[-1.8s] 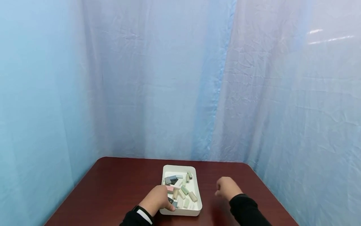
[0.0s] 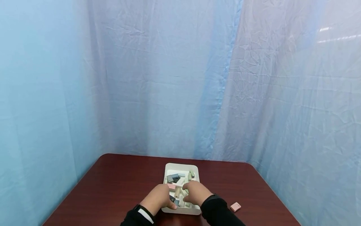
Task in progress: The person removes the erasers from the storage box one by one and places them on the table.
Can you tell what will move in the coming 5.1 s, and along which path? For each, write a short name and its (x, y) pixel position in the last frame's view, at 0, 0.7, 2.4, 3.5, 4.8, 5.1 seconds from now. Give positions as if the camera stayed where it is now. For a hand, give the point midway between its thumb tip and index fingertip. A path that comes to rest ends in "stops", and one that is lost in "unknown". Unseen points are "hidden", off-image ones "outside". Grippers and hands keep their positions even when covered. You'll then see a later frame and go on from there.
right hand: (184, 195) (193, 202) (232, 189) (228, 191) (185, 203) (186, 202)

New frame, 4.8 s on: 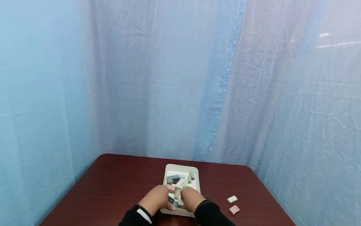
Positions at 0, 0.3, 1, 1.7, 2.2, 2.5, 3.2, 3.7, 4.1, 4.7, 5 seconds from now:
right hand: (184, 205) (185, 204) (227, 196) (245, 210) stops

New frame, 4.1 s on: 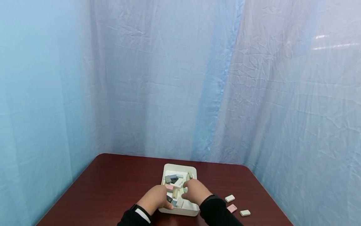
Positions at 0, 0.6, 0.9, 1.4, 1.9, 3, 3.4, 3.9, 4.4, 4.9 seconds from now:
right hand: (183, 192) (188, 197) (187, 194) (186, 200) (185, 197) (209, 197) stops

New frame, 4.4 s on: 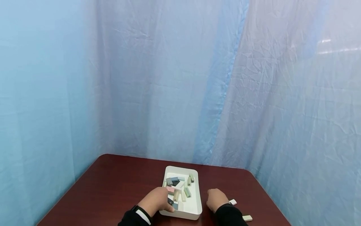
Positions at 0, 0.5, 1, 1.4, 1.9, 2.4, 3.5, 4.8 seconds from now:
white eraser: (180, 207) (180, 207) (184, 200) (187, 195) (191, 189) hidden hidden hidden

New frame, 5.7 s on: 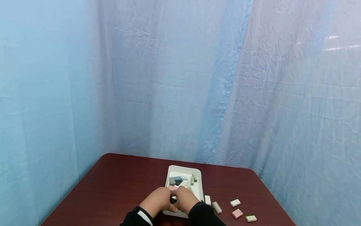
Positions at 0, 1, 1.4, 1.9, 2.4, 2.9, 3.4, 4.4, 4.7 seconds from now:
black eraser: (173, 201) (187, 193) (210, 198) (213, 218) (213, 225) hidden hidden hidden hidden
right hand: (171, 200) (187, 194) (210, 200) (213, 220) outside (212, 220) (194, 196) (189, 196) (190, 197)

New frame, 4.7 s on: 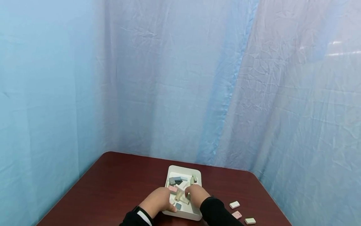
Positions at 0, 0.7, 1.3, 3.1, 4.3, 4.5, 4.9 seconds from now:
green eraser: (189, 196) (212, 187) hidden hidden (243, 211) stops
right hand: (190, 197) (210, 189) (232, 200) (227, 196) (185, 205) (181, 205) (184, 201)

